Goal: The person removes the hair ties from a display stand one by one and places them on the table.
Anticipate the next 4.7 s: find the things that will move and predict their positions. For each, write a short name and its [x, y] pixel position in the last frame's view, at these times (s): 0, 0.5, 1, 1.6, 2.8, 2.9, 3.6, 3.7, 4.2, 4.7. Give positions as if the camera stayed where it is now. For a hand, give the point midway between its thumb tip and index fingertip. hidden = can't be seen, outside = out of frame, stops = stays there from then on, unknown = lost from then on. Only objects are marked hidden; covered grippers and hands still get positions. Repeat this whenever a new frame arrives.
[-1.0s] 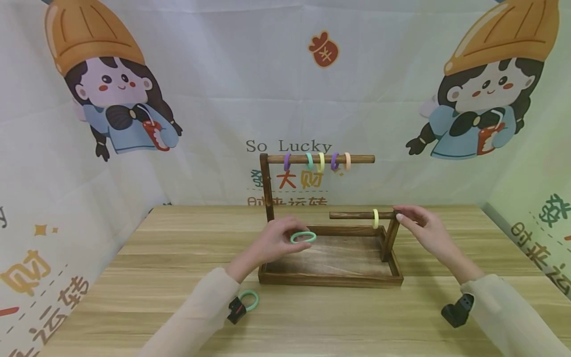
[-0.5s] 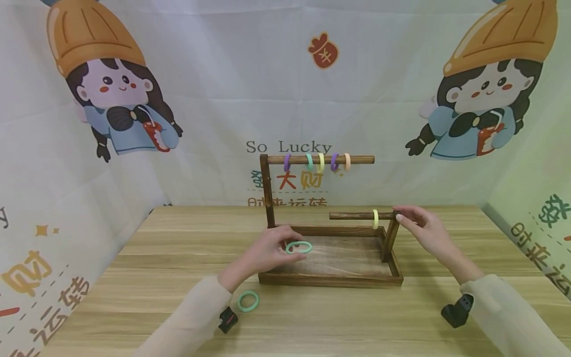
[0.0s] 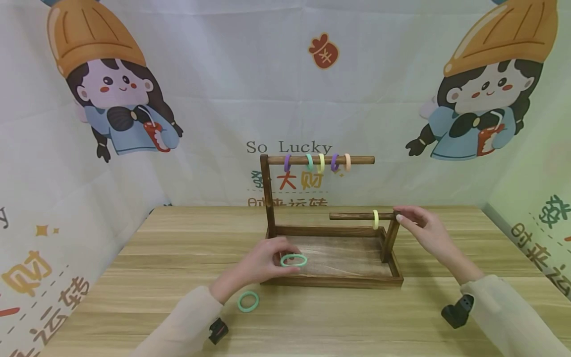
mint green hair tie: [294, 260] [288, 276] [284, 289] [280, 302] stops
left hand: [293, 257] [288, 271] [284, 284] [281, 297] [286, 291] [288, 288] [308, 261] [308, 258] [308, 239] [311, 226]

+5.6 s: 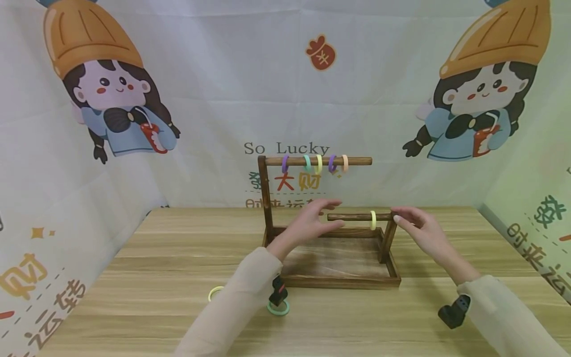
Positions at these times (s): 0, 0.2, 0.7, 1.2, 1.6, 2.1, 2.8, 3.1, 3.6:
yellow hair tie: [374, 220] [374, 220] [374, 220] [374, 220] [373, 219] [372, 218] [351, 216] [341, 214] [330, 214]
left hand: [332, 210] [339, 209] [354, 210] [360, 213] [363, 215] [362, 217] [344, 215] [336, 214] [325, 215]

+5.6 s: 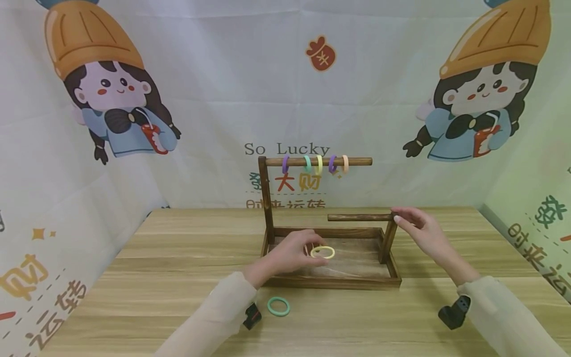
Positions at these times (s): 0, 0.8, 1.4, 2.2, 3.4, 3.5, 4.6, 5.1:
yellow hair tie: [322, 252] [327, 283] [319, 300] [315, 308] stops
left hand: [319, 250] [323, 279] [315, 295] [311, 296] [265, 252] stops
right hand: [378, 210] [379, 210] [378, 210] [379, 210] [379, 210] [379, 210] [354, 158] [335, 161]

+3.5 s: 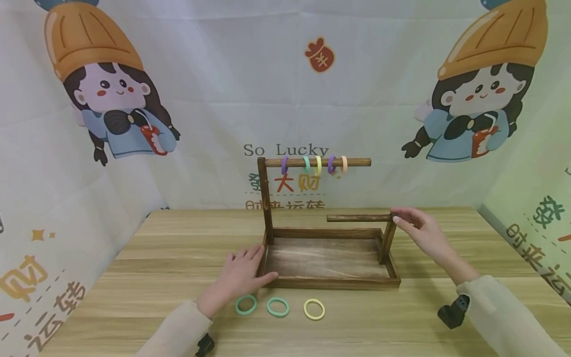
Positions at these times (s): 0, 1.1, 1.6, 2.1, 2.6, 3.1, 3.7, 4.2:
peach hair tie: [344, 165] [344, 165] [344, 165] [345, 164] [349, 163] [358, 162] [367, 159] [382, 157]
right hand: [378, 210] [353, 159] [334, 162] [331, 166] [334, 166] [341, 166] [350, 163] [363, 160]

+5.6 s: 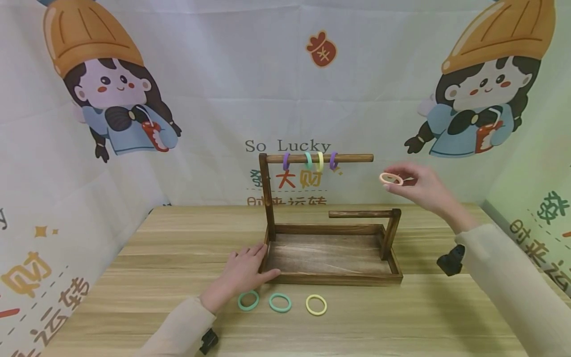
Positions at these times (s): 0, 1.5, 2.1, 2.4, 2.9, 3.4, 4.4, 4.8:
peach hair tie: [391, 178] [373, 234] [368, 253] [365, 262] [360, 277] [355, 289] [348, 302] [346, 301]
right hand: [371, 180] [354, 230] [349, 249] [347, 258] [343, 272] [339, 283] [331, 296] [329, 296]

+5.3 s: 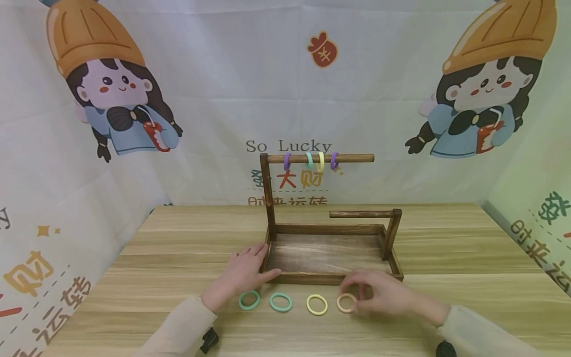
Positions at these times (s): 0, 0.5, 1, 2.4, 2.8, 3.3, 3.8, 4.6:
right hand: [335, 289] [341, 265] [347, 236] [357, 173] [349, 159] [339, 155] [327, 160] [321, 161]

